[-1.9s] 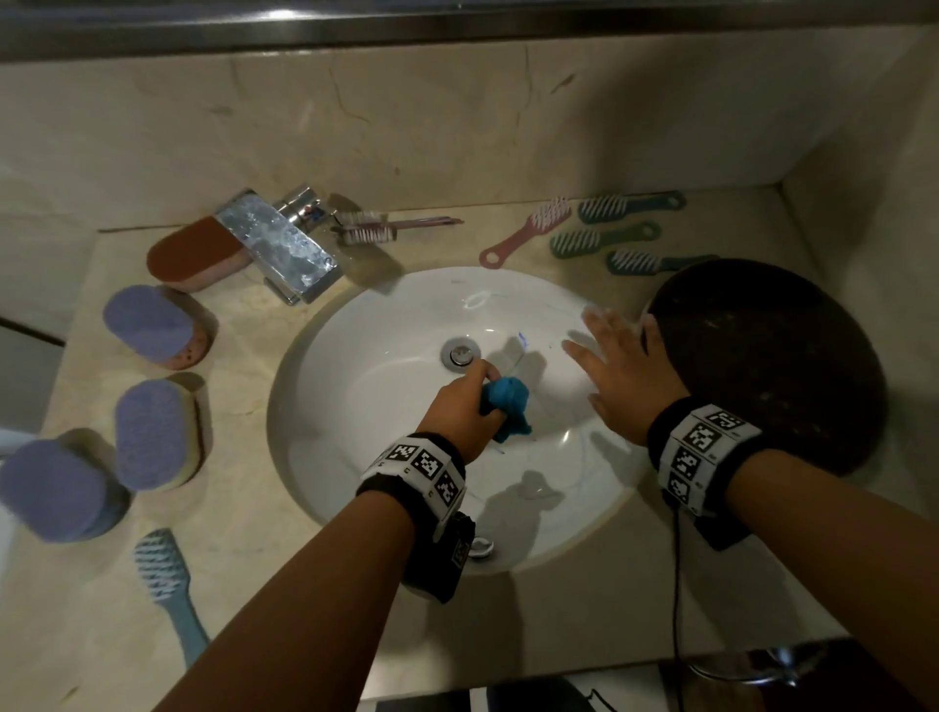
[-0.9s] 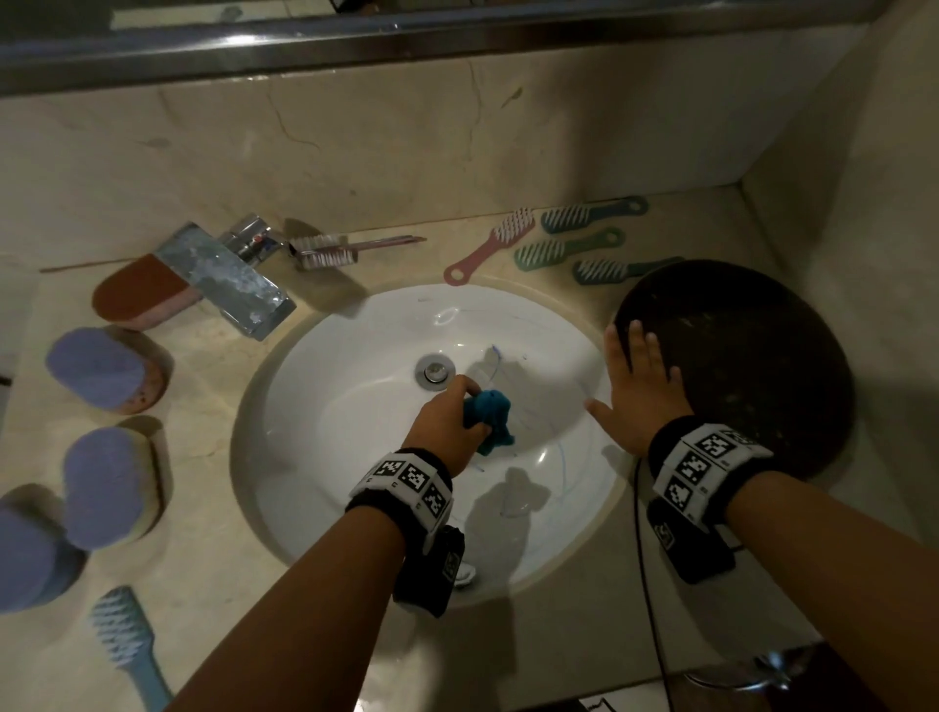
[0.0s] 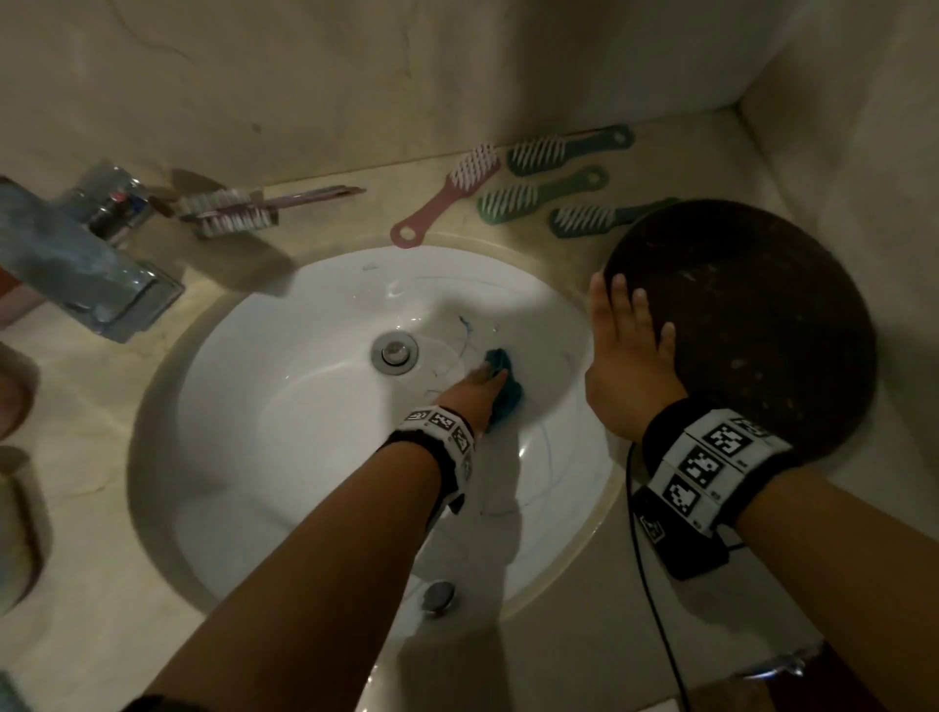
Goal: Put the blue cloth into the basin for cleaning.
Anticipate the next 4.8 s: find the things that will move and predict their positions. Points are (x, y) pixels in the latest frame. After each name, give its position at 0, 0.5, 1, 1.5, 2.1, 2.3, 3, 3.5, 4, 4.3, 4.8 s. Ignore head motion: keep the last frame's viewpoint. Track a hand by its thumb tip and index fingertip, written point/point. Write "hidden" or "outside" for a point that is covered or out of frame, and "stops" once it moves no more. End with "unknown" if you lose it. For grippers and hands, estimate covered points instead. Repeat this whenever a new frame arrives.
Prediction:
blue cloth: (503, 386) (558, 408) (573, 389) (577, 447) (560, 510) (546, 531) (538, 491) (538, 442) (520, 450) (539, 434) (544, 433)
left hand: (502, 408)/(504, 370) (547, 406)/(557, 366) (561, 393)/(564, 349) (571, 445)/(588, 408) (554, 508)/(579, 480) (541, 538)/(560, 498) (520, 508)/(550, 460) (507, 462)/(551, 416) (493, 471)/(537, 430) (508, 457)/(555, 416) (517, 455)/(559, 409)
right hand: (601, 366)/(602, 277) (608, 387)/(617, 310) (609, 383)/(614, 324) (606, 385)/(614, 325) (602, 519)/(643, 434) (586, 587)/(644, 513) (566, 569)/(643, 485) (562, 563)/(647, 476) (574, 551)/(654, 468) (584, 569)/(652, 469) (583, 579)/(646, 474)

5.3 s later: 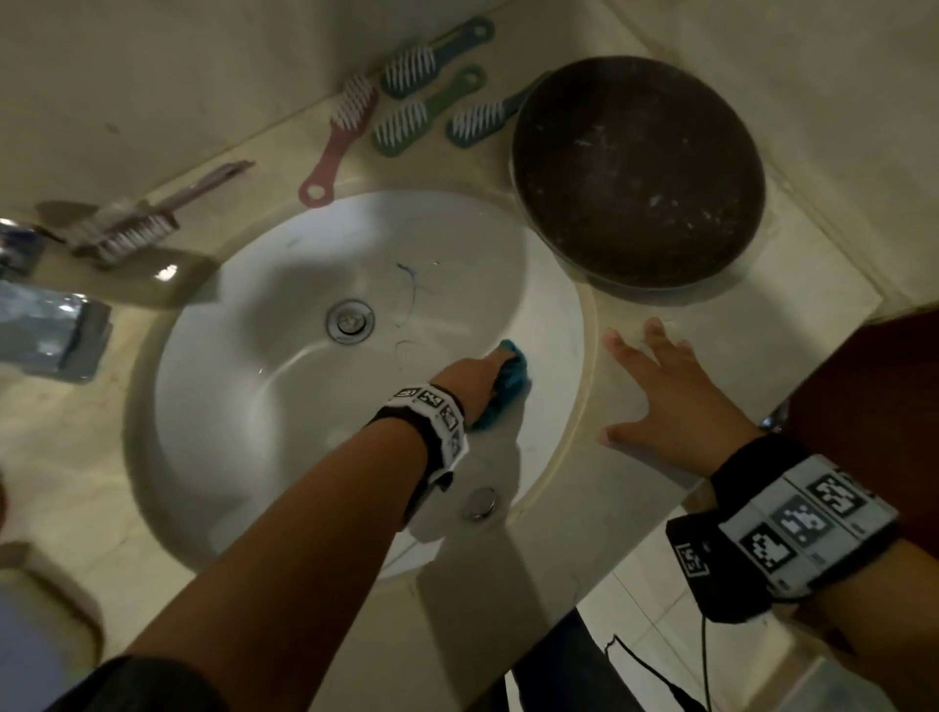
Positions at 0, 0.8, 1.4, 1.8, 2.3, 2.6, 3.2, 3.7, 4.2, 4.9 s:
blue cloth: (506, 382) (560, 346) (553, 375) (491, 445) (439, 480) (405, 502) (466, 397) (454, 368) (456, 351) (430, 341)
left hand: (497, 375)/(501, 350) (560, 349)/(563, 304) (563, 379)/(566, 343) (504, 444)/(516, 410) (436, 482)/(452, 470) (398, 512)/(423, 488) (460, 414)/(468, 372) (436, 387)/(459, 356) (439, 376)/(458, 345) (446, 352)/(436, 333)

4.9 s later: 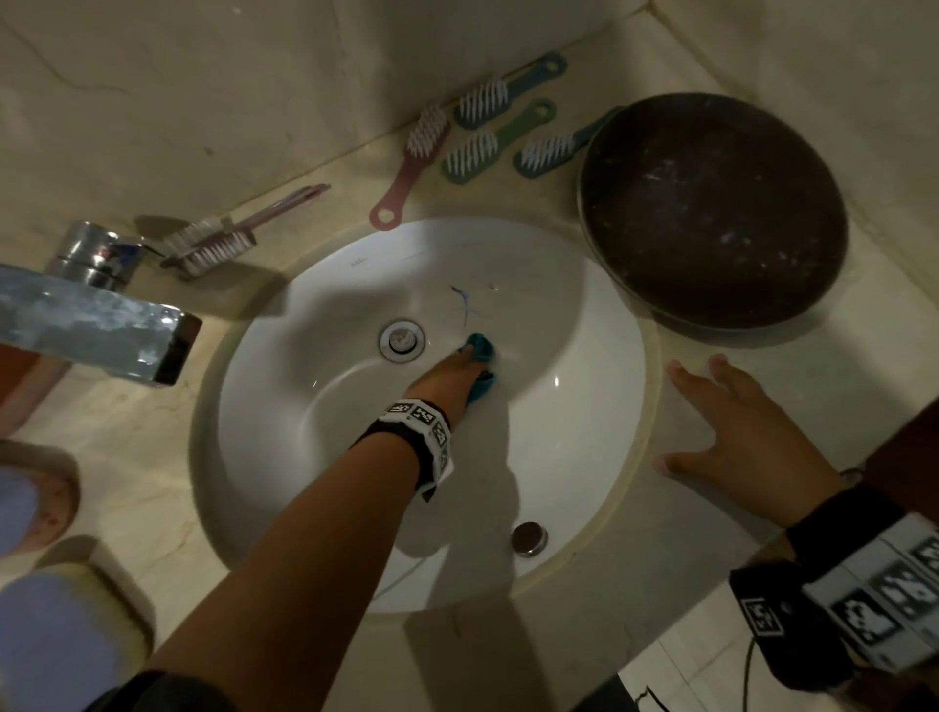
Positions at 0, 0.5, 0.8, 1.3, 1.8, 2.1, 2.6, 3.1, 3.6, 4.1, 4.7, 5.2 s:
blue cloth: (480, 366) (487, 342) (464, 317) (479, 327) (500, 341) (502, 317) (516, 327) (502, 336) (407, 306) (441, 283) (454, 294) (430, 267)
left hand: (496, 378)/(485, 358) (493, 339)/(478, 322) (477, 316)/(459, 309) (466, 344)/(472, 301) (486, 341)/(495, 303) (496, 331)/(487, 292) (526, 324)/(508, 309) (489, 317)/(483, 289) (399, 296)/(398, 293) (426, 263)/(421, 256) (439, 295)/(443, 284) (429, 289)/(415, 247)
right hand: (652, 464)/(673, 358) (652, 465)/(672, 357) (651, 463)/(671, 355) (639, 434)/(666, 333) (639, 432)/(667, 332) (640, 432)/(666, 332) (639, 431)/(665, 334) (608, 394)/(609, 305) (488, 239)/(481, 183) (499, 261)/(475, 180) (490, 272)/(477, 176) (482, 269)/(475, 177)

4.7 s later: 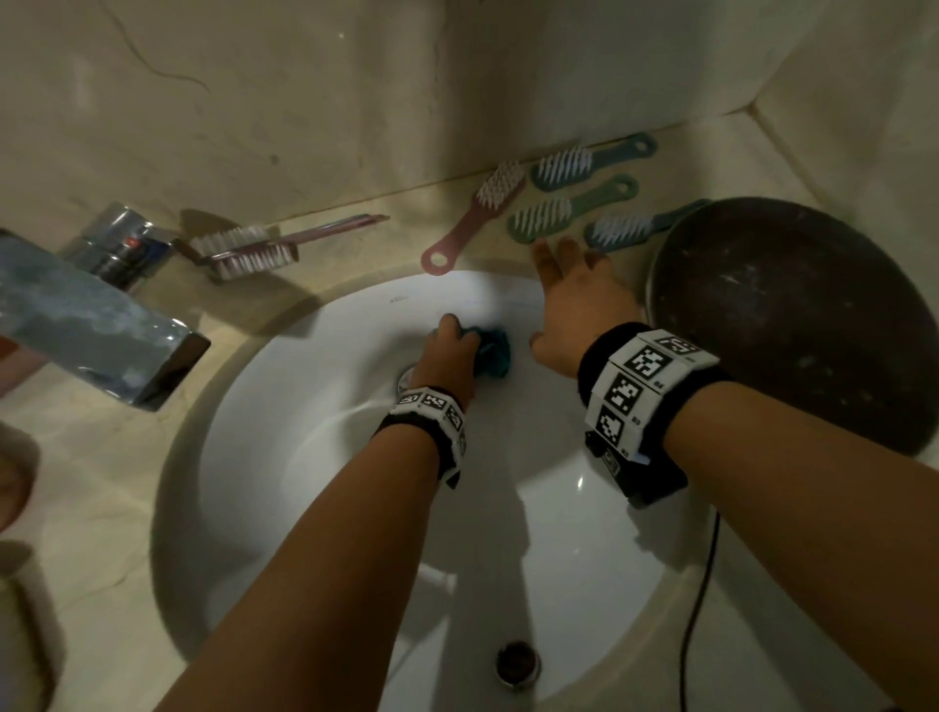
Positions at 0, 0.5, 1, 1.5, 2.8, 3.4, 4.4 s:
blue cloth: (489, 351) (471, 319) (466, 321) (480, 308) (460, 315) (570, 338) (553, 331)
left hand: (473, 350)/(479, 339) (465, 342)/(460, 295) (425, 392)/(458, 348) (448, 359)/(482, 335) (441, 373)/(462, 338) (546, 387)/(586, 353) (549, 368)/(567, 330)
right hand: (534, 340)/(543, 239) (527, 335)/(541, 239) (526, 331)/(539, 236) (535, 325)/(539, 234) (582, 302)/(544, 237) (593, 301)/(561, 254) (610, 308)/(575, 265)

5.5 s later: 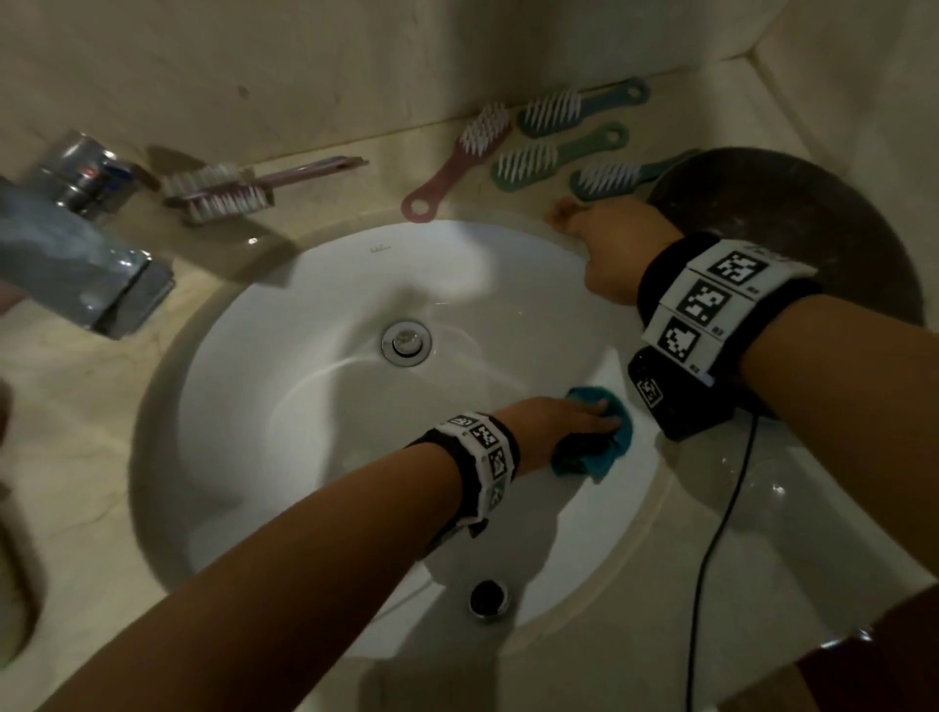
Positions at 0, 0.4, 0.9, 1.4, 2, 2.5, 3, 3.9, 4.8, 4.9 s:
blue cloth: (594, 432) (542, 445) (513, 504) (479, 550) (459, 572) (569, 552) (545, 594) hidden hidden hidden
left hand: (603, 469)/(591, 429) (526, 449)/(560, 427) (477, 524)/(525, 493) (470, 583)/(474, 547) (478, 553)/(473, 534) (557, 538)/(595, 512) (550, 551)/(582, 532) unknown
right hand: (591, 260)/(559, 208) (588, 269)/(561, 215) (585, 361)/(549, 308) (589, 592)/(607, 550) (615, 562)/(620, 510) (629, 548)/(624, 506) (671, 613)/(648, 553) unknown

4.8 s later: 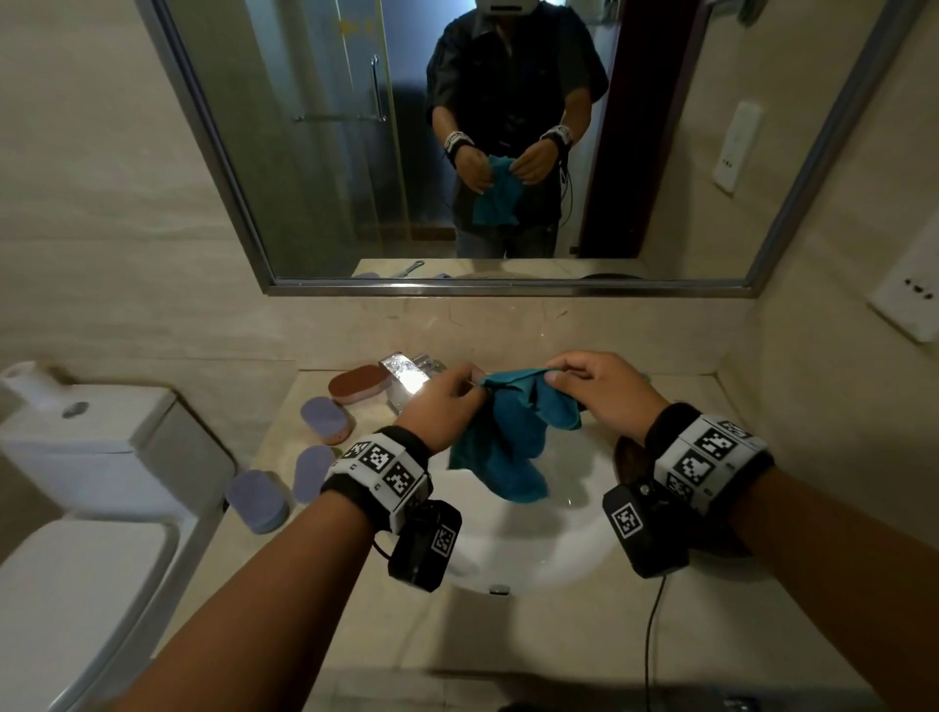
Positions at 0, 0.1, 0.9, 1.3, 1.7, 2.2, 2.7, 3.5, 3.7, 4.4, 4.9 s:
blue cloth: (512, 427) (509, 414) (532, 420) (540, 408) (530, 440) (525, 439) (515, 432) (515, 439) (530, 464) (534, 462) (541, 433)
left hand: (486, 385)/(486, 394) (487, 382)/(490, 387) (502, 402)/(489, 359) (488, 398)/(480, 405) (495, 407)/(480, 408) (456, 409)/(441, 400) (440, 425)/(446, 408) (445, 409)/(436, 426) (467, 415)/(466, 424) (515, 428)/(534, 436) (505, 435)/(483, 403)
right hand: (546, 375)/(533, 378) (552, 366)/(540, 371) (528, 337)/(510, 343) (564, 316)/(544, 333) (592, 337)/(581, 370) (566, 409)/(584, 386) (592, 401)/(576, 401) (579, 397)/(575, 408) (563, 405)/(564, 419) (519, 441)/(519, 426) (552, 408)/(534, 399)

